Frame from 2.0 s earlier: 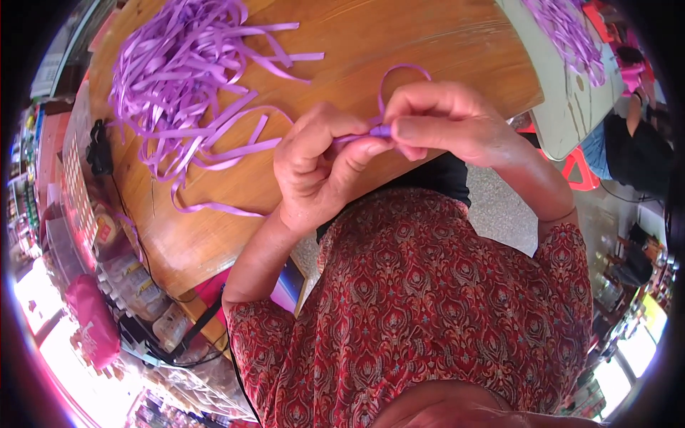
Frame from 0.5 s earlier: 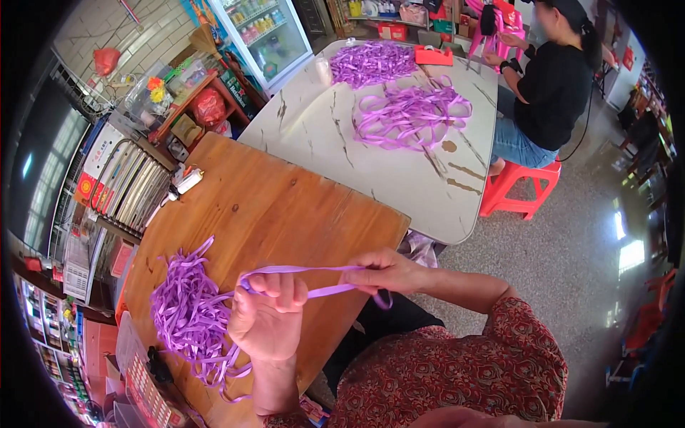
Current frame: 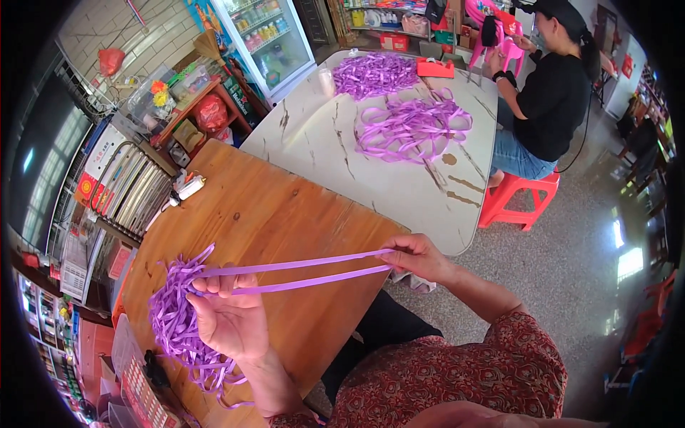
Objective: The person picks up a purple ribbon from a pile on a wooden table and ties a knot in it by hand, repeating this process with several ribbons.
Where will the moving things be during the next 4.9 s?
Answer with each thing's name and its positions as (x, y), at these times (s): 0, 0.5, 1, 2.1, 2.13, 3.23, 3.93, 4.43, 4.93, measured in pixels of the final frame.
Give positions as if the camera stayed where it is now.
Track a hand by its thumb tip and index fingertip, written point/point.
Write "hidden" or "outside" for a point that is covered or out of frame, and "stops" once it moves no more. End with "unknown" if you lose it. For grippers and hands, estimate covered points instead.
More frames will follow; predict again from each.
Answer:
purple ribbon: (294, 275) (264, 262) (337, 295) (447, 123) (448, 121) hidden hidden hidden hidden
purple ribbon: hidden hidden hidden hidden hidden hidden (175, 285) (244, 278) (271, 252)
left hand: (188, 298)/(194, 290) (168, 313)/(177, 304) (330, 282)/(336, 277) (306, 311)/(293, 291) (304, 312)/(290, 293) (222, 311)/(215, 313) (156, 281)/(161, 272) (233, 253)/(248, 252) (264, 263)/(271, 253)
right hand: (383, 257)/(378, 261) (378, 231)/(375, 221) (343, 296)/(321, 275) (435, 103)/(432, 94) (437, 95)/(435, 84) (334, 271)/(323, 268) (306, 276)/(297, 273) (252, 248)/(228, 227) (283, 234)/(271, 225)

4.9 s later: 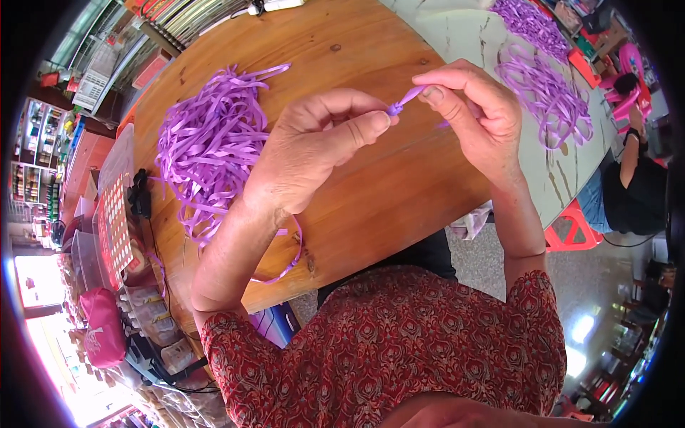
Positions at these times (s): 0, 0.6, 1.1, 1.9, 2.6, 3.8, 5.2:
purple ribbon: (396, 108) (395, 136) (399, 143) (378, 162) (350, 160) (419, 163) (419, 162)
left hand: (385, 117)/(391, 110) (385, 143)/(393, 131) (382, 150)/(385, 146) (370, 160)/(377, 148) (327, 169)/(329, 151) (421, 145)/(425, 147) (420, 162)/(419, 161)
right hand: (423, 98)/(417, 76) (395, 152)/(378, 117) (402, 155)/(407, 134) (387, 164)/(373, 145) (449, 140)/(438, 125) (482, 139)/(480, 112) (452, 174)/(452, 158)

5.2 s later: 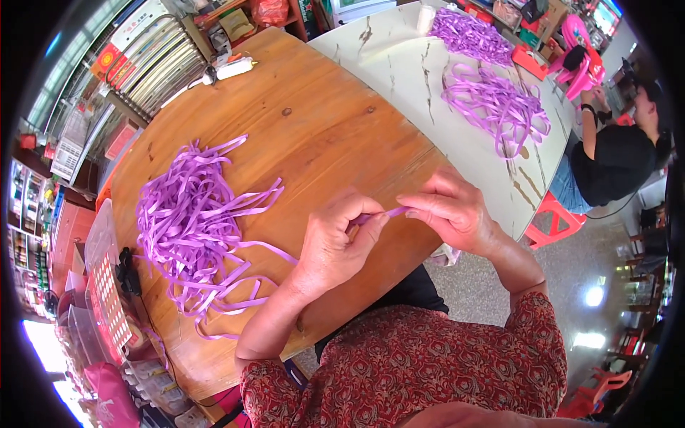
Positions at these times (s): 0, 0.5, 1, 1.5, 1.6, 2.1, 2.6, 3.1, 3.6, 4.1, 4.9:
purple ribbon: (377, 216) (388, 216) (371, 192) (374, 183) (370, 187) (372, 192) (357, 237) (368, 193) stops
left hand: (378, 216)/(377, 216) (378, 216)/(377, 213) (366, 199)/(364, 186) (373, 196)/(371, 184) (374, 196)/(371, 185) (368, 196)/(370, 194) (372, 200)/(373, 198) (368, 195)/(366, 194) (369, 197)/(366, 192) (363, 204)/(363, 192) (361, 204)/(361, 192)
right hand: (411, 219)/(407, 205) (410, 223)/(409, 214) (412, 204)/(395, 193) (384, 195)/(375, 180) (383, 196)/(374, 183) (380, 201)/(372, 177) (392, 212)/(373, 194) (383, 195)/(383, 176) (382, 194)/(382, 190) (382, 190)/(378, 193) (379, 194)/(377, 181)

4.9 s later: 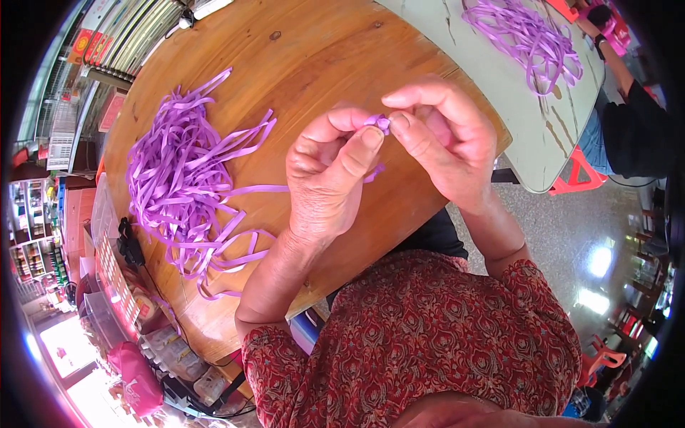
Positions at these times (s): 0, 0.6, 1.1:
right hand: (393, 121)/(391, 103) (393, 141)/(393, 119) (394, 137)/(395, 127)

